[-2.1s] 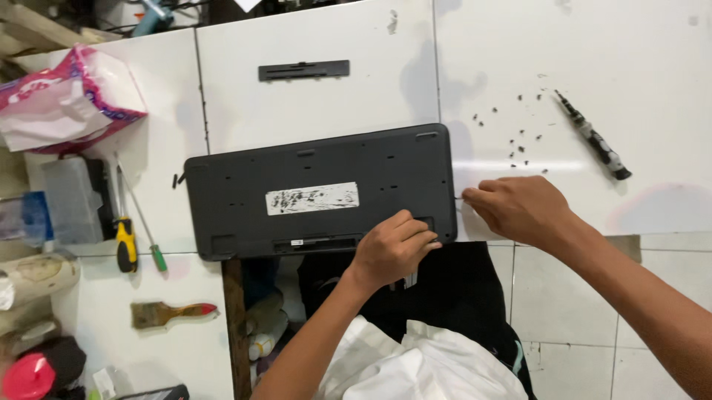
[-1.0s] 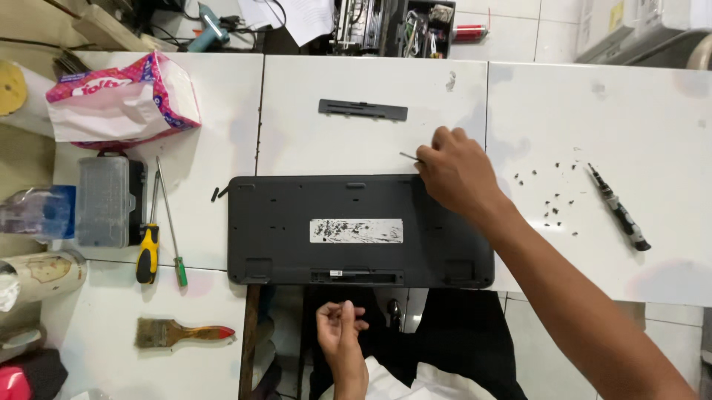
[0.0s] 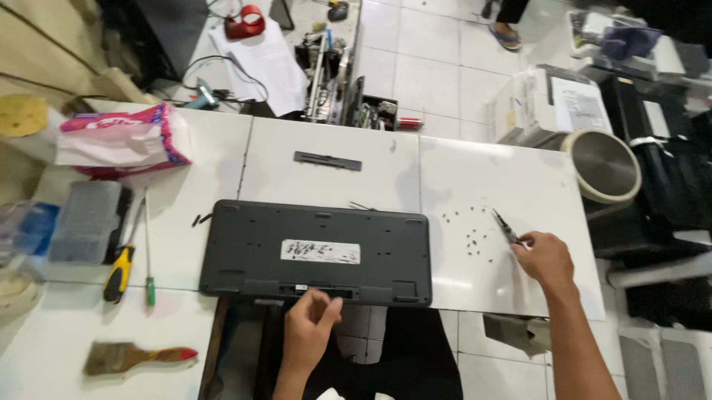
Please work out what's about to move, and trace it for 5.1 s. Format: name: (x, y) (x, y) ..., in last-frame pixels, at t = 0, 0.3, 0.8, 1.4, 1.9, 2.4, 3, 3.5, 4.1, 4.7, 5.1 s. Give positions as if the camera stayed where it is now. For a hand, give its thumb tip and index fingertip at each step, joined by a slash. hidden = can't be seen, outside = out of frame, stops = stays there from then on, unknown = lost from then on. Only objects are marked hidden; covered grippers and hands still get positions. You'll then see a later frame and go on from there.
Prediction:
black keyboard: (318, 252) (316, 254) (319, 255) (311, 254) (304, 254) (303, 253) (316, 254) (319, 257) stops
black and silver precision screwdriver: (512, 236) (530, 221) (363, 252) (343, 245) hidden hidden hidden (350, 236) (432, 244) (550, 271) (530, 261)
left hand: (338, 300)/(333, 314) (333, 257)/(317, 223) (338, 266)/(319, 227) (296, 237)/(288, 207) (287, 236)/(282, 210) (275, 234)/(285, 214) (320, 263)/(320, 246) (331, 260)/(331, 254) (320, 243)/(323, 252) (437, 216)/(441, 225) (433, 216)/(439, 215)
right hand: (513, 246)/(520, 242) (538, 226)/(539, 227) (363, 251)/(358, 247) (359, 237)/(366, 246) (345, 248)/(355, 256) (334, 245)/(346, 248) (339, 237)/(349, 241) (368, 220)/(376, 233) (429, 250)/(438, 245) (546, 276)/(553, 275) (531, 263)/(538, 258)

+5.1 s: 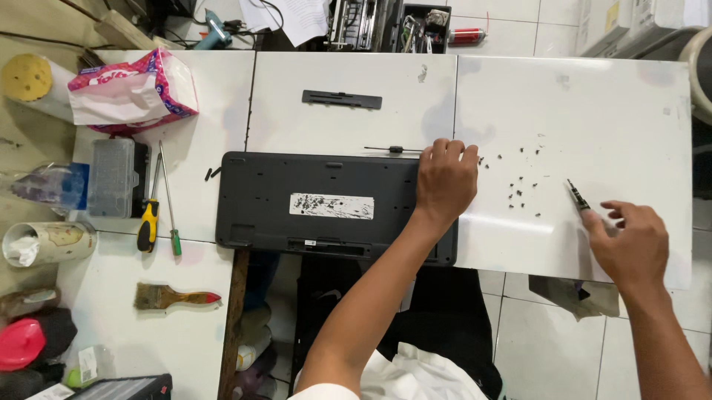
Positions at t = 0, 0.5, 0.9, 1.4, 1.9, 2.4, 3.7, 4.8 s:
black keyboard: (337, 208) (337, 210) (326, 210) (326, 204) stops
black and silver precision screwdriver: (589, 212) (596, 225) stops
thin metal pry tool with black grip: (395, 149) (399, 152) (472, 198) (493, 269) (482, 275) (476, 255) (464, 218) (459, 201)
left hand: (460, 159)/(468, 158) (455, 266)/(445, 224) (430, 284)/(434, 273) (437, 267)/(440, 253) (441, 267)/(442, 254) (453, 268)/(448, 223) (446, 250)/(461, 225) (451, 256)/(464, 250)
right hand: (590, 215)/(602, 208) (416, 159)/(414, 143) (482, 211)/(483, 208) (494, 278)/(491, 268) (479, 277)/(473, 272) (470, 259)/(471, 252) (466, 224)/(463, 218) (470, 207)/(465, 208)

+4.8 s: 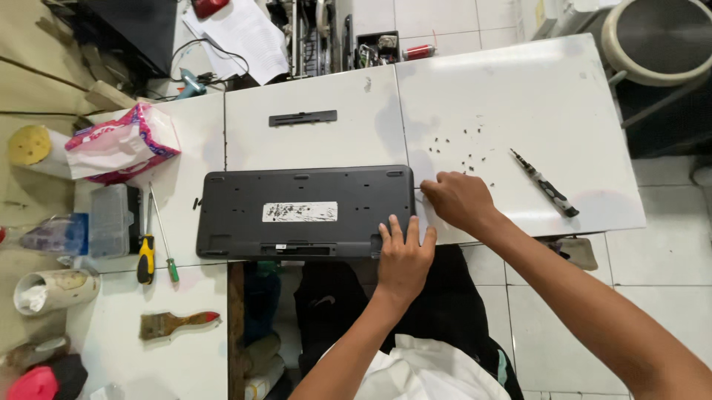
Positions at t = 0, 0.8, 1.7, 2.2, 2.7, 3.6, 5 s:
thin metal pry tool with black grip: (423, 188) hidden (402, 169) (359, 176) stops
left hand: (423, 237)/(431, 228) (419, 230)/(420, 224) (296, 192)/(279, 184) (313, 181)/(305, 183) (295, 181)/(295, 183) (300, 179)/(303, 182) (306, 179)/(300, 182)
right hand: (435, 192)/(432, 194) (430, 183)/(429, 187) (399, 174)/(403, 176) (358, 180)/(364, 182) stops

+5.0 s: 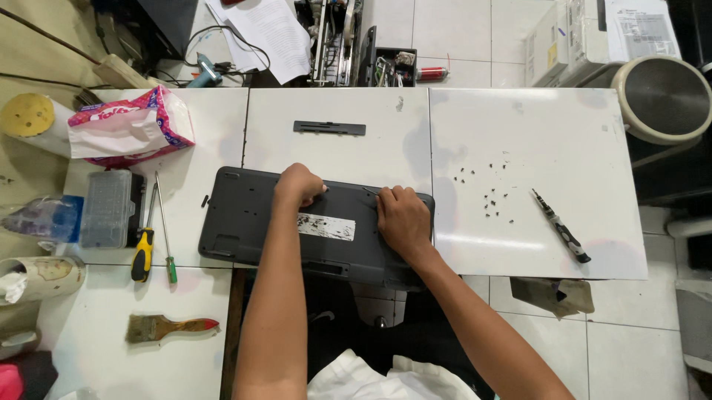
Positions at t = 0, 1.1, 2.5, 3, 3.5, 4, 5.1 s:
black and silver precision screwdriver: (562, 227) (562, 227) (329, 187) (309, 188) (321, 183) (325, 178) (314, 185)
thin metal pry tool with black grip: (378, 194) (390, 171) stops
small black rubber foot: (323, 188) hidden (195, 220) stops
left hand: (320, 189)/(313, 191) (221, 204)/(221, 197) (316, 205)/(313, 190) stops
right hand: (379, 198)/(383, 202) (540, 195)/(555, 177) (340, 185)/(336, 182) (322, 175)/(335, 178) (331, 174)/(350, 176) (349, 164)/(357, 171) (320, 173)/(335, 171)

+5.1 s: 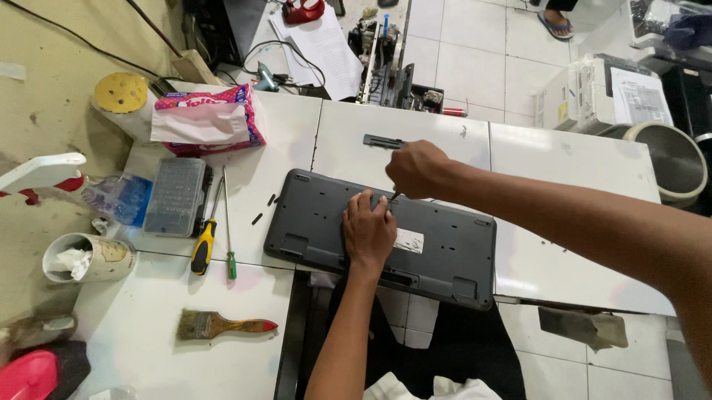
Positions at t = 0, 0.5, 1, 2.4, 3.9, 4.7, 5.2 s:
black and silver precision screwdriver: (399, 192) (401, 190) (398, 196) (570, 239) (566, 241) (616, 252) (604, 249)
left hand: (385, 214)/(384, 201) (386, 213)/(385, 201) (394, 207)/(391, 203) (384, 204)/(366, 192) (392, 204)/(378, 193) (508, 225)/(499, 223) (513, 223)/(518, 210)
right hand: (398, 183)/(413, 183) (404, 183)/(417, 183) (402, 181)/(409, 186) (563, 245)/(562, 237) (558, 247)/(558, 238) (605, 256)/(615, 256) (594, 256)/(603, 252)

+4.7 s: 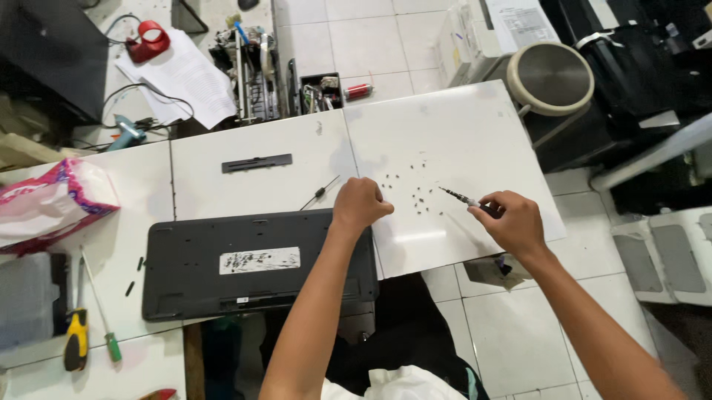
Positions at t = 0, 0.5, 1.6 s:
thin metal pry tool with black grip: (319, 192) (319, 192) (403, 241)
left hand: (383, 207)/(377, 206) (379, 206)/(381, 192) (362, 297)/(361, 280)
right hand: (473, 210)/(482, 206) (472, 209)/(480, 202) (402, 244)/(398, 242)

